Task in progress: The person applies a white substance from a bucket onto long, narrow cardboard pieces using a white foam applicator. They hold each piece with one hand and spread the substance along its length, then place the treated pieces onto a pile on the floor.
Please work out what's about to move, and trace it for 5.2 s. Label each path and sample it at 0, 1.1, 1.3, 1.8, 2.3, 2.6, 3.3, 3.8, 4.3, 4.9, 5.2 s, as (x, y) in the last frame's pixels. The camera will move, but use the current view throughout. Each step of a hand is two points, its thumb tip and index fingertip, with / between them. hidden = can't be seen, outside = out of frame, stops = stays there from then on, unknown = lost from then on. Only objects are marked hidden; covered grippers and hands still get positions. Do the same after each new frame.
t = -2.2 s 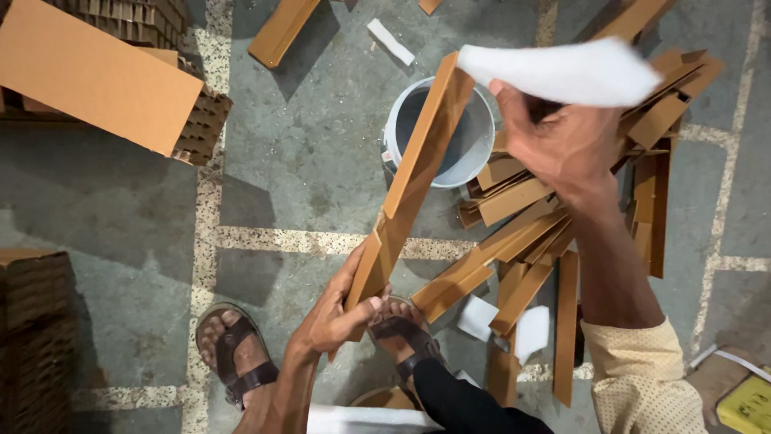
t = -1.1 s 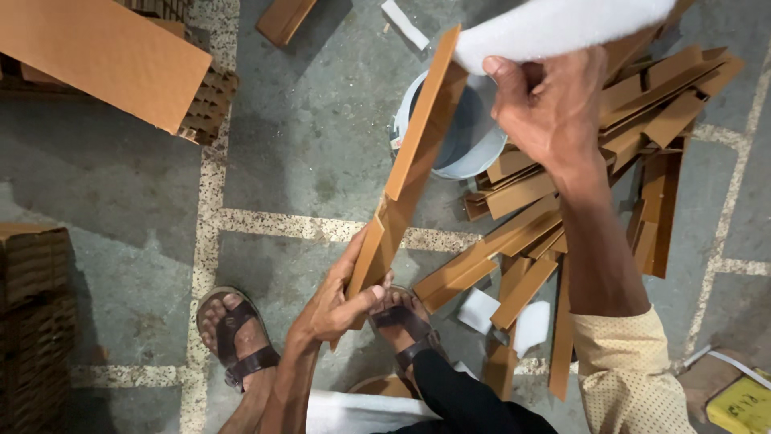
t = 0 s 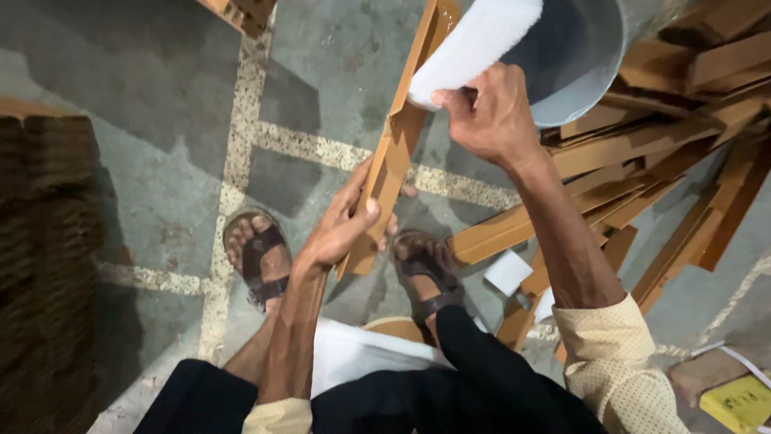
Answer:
notched brown cardboard angle strip: (398, 139) (387, 156) (389, 152) (377, 147) (378, 144) (380, 150) (366, 122) (358, 125) (353, 114) (362, 123) (364, 121)
white foam applicator strip: (477, 42) (465, 196) (526, 144) (460, 109) (518, 115) (419, 50) (460, 163) (396, 68) (418, 181) (356, 59) (380, 78)
left hand: (381, 199)/(383, 150) (358, 178)/(380, 174) (361, 181)/(379, 175) (337, 175)/(358, 187) (343, 174)/(356, 188) (360, 180)/(364, 176) (349, 158)/(352, 149) (355, 160)/(360, 149) (345, 157)/(355, 151) (378, 169)/(355, 158) (378, 168)/(357, 156)
right hand: (442, 92)/(436, 79) (422, 208)/(438, 202) (468, 155)/(477, 145) (439, 107)/(438, 96) (468, 128)/(471, 123) (417, 89)/(418, 72) (421, 198)/(417, 197) (362, 103)/(367, 85) (397, 226)/(400, 204) (349, 98)/(345, 85) (369, 108)/(365, 98)

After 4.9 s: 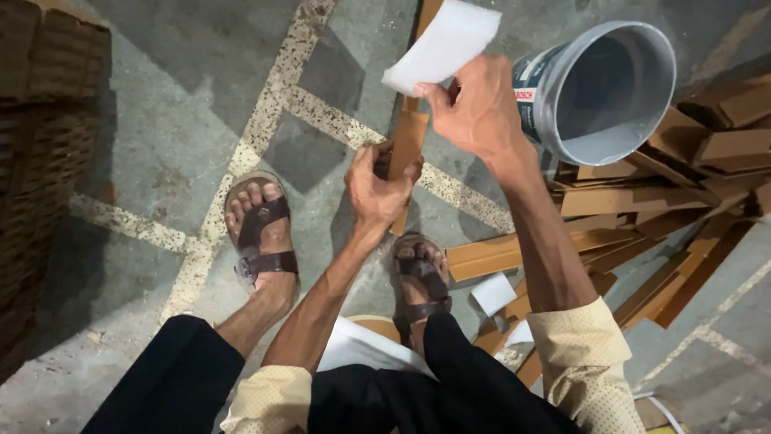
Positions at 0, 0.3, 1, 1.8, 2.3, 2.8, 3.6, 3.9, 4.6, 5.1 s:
notched brown cardboard angle strip: (413, 111) (416, 109) (416, 105) (429, 94) (434, 87) (429, 82) (419, 86) (427, 77) (458, 61) (456, 67)
white foam applicator strip: (443, 46) (455, 71) (496, 78) (463, 148) (507, 136) (521, 115) (458, 192) (678, 148) (721, 90) (606, 138)
left hand: (418, 159)/(395, 143) (418, 159)/(397, 142) (416, 159)/(397, 143) (434, 169)/(401, 151) (428, 168)/(402, 151) (417, 160)/(396, 138) (394, 137)/(400, 134) (391, 146)/(414, 146) (428, 139)/(439, 142) (437, 141)/(443, 141)
right hand: (423, 82)/(423, 69) (435, 97)/(434, 87) (470, 107)/(463, 92) (441, 139)/(455, 121) (482, 125)/(483, 123) (477, 124)/(479, 116) (429, 221)/(433, 204) (612, 127)/(628, 114) (675, 109)/(668, 107) (553, 172)/(555, 161)

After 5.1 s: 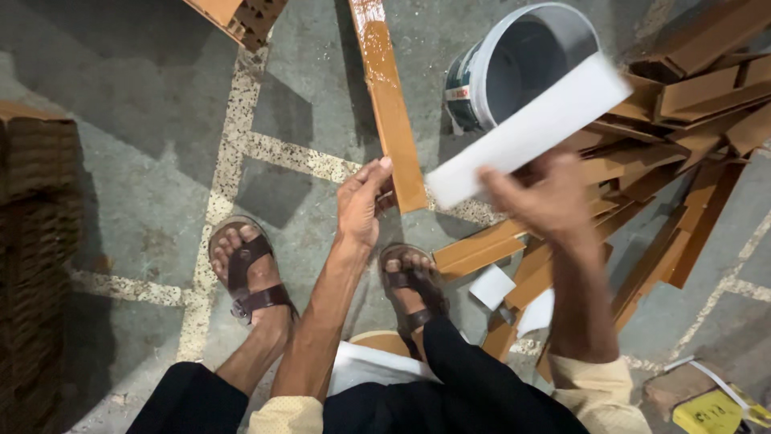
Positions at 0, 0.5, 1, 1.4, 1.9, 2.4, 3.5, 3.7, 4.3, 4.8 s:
notched brown cardboard angle strip: (385, 90) (369, 87) (375, 99) (375, 103) (372, 106) (370, 101) (378, 101) (385, 98) (316, 217) (324, 171)
white foam applicator strip: (530, 130) (397, 80) (428, 150) (457, 149) (423, 180) (419, 146) (409, 208) (485, 211) (631, 96) (527, 70)
left hand: (385, 163)/(393, 161) (374, 165)/(386, 165) (370, 169)/(381, 168) (368, 168)/(376, 165) (366, 165)/(369, 160) (364, 162)/(367, 158) (359, 162)/(366, 156) (363, 153)/(362, 134) (187, 182)/(234, 194) (173, 165)/(220, 166)
right hand: (488, 173)/(490, 161) (386, 133)/(386, 120) (402, 186)/(402, 171) (421, 149)/(421, 130) (407, 200)/(404, 187) (412, 147)/(398, 141) (405, 220)/(392, 208) (440, 220)/(436, 212) (581, 106)/(586, 95) (516, 98)/(522, 78)

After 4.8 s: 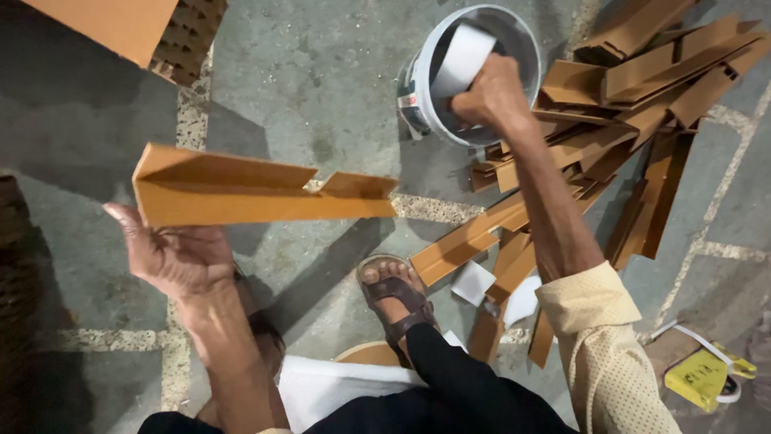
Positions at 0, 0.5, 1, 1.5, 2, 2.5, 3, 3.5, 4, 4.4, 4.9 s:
notched brown cardboard angle strip: (271, 193) (273, 170) (287, 165) (270, 168) (273, 172) (291, 180) (304, 178) (307, 179) (312, 179) (315, 112) (340, 160)
white foam applicator strip: (461, 63) (553, 68) (529, 125) (379, 231) (384, 227) (410, 226) (500, 244) (429, 239) (426, 242) (420, 193) (385, 103)
left hand: (107, 213)/(158, 207) (162, 218)/(166, 168) (212, 221)/(194, 160) (243, 207)/(195, 160) (255, 207)/(222, 169) (283, 210)/(242, 174) (296, 215)/(253, 180) (308, 221)/(260, 182) (310, 219)/(270, 177) (344, 168)/(349, 150) (330, 183)/(357, 177)
right hand: (456, 91)/(458, 70) (541, 85)/(533, 89) (496, 159)/(490, 141) (352, 213)/(348, 193) (349, 201)/(347, 176) (357, 193)/(361, 175) (410, 220)/(425, 193) (380, 213)/(379, 199) (380, 216)/(386, 199) (381, 193)/(386, 179) (351, 114)/(349, 93)

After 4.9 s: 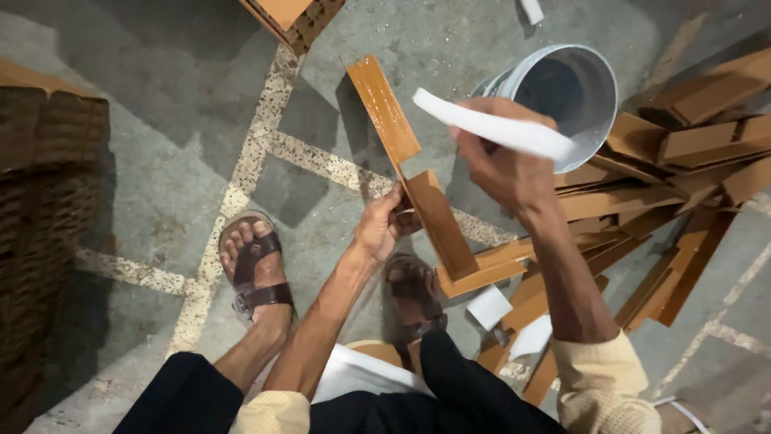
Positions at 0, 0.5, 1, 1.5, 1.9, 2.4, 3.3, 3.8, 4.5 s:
notched brown cardboard angle strip: (410, 169) (397, 181) (391, 175) (391, 172) (393, 176) (392, 169) (398, 159) (393, 141) (398, 139)
white foam applicator strip: (494, 127) (374, 35) (375, 53) (393, 96) (425, 127) (421, 106) (524, 154) (547, 91) (602, 140)
left hand: (395, 186)/(419, 188) (379, 199)/(402, 200) (391, 212)/(398, 201) (387, 215)/(393, 204) (391, 216)/(390, 194) (391, 213)/(388, 194) (391, 205)/(389, 185) (385, 175)/(393, 182) (390, 177)/(401, 184)
right hand: (460, 128)/(464, 110) (392, 58)/(375, 46) (398, 79)/(386, 67) (412, 130)/(399, 123) (423, 156)/(406, 148) (424, 140)/(415, 131) (473, 168)/(467, 160) (531, 113)/(535, 95) (587, 156)/(587, 166)

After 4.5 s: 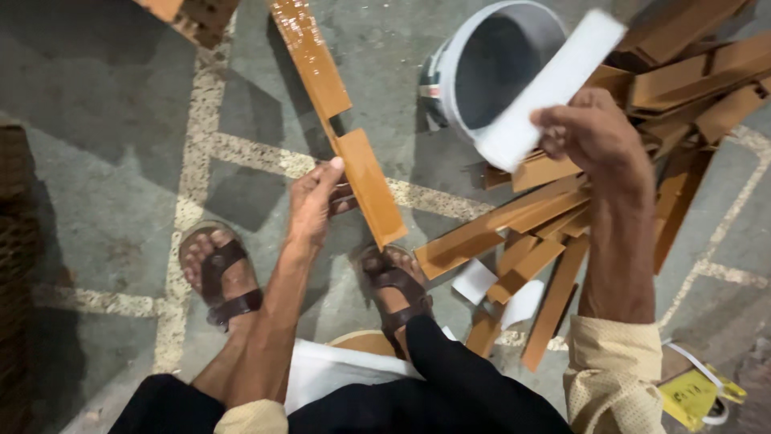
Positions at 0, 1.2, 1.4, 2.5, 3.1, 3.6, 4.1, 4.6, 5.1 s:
notched brown cardboard angle strip: (337, 121) (334, 129) (332, 126) (319, 114) (330, 105) (319, 69) (311, 71) (300, 44) (333, 37)
white foam applicator strip: (551, 90) (409, 117) (382, 111) (380, 117) (404, 98) (376, 140) (489, 60) (484, 6) (473, 12)
left hand: (335, 164)/(352, 169) (335, 169)/(344, 175) (334, 169)/(344, 174) (314, 153)/(328, 162) (325, 135)/(330, 153) (315, 90)/(327, 103) (290, 76)/(310, 72) (280, 72)/(311, 62) (334, 88)/(347, 79)
right hand: (536, 110)/(539, 120) (374, 144)/(382, 136) (355, 142)/(364, 130) (362, 127)/(353, 121) (394, 124)/(380, 111) (394, 171)/(376, 157) (489, 104)/(470, 84) (495, 60)/(497, 30) (485, 62)/(473, 38)

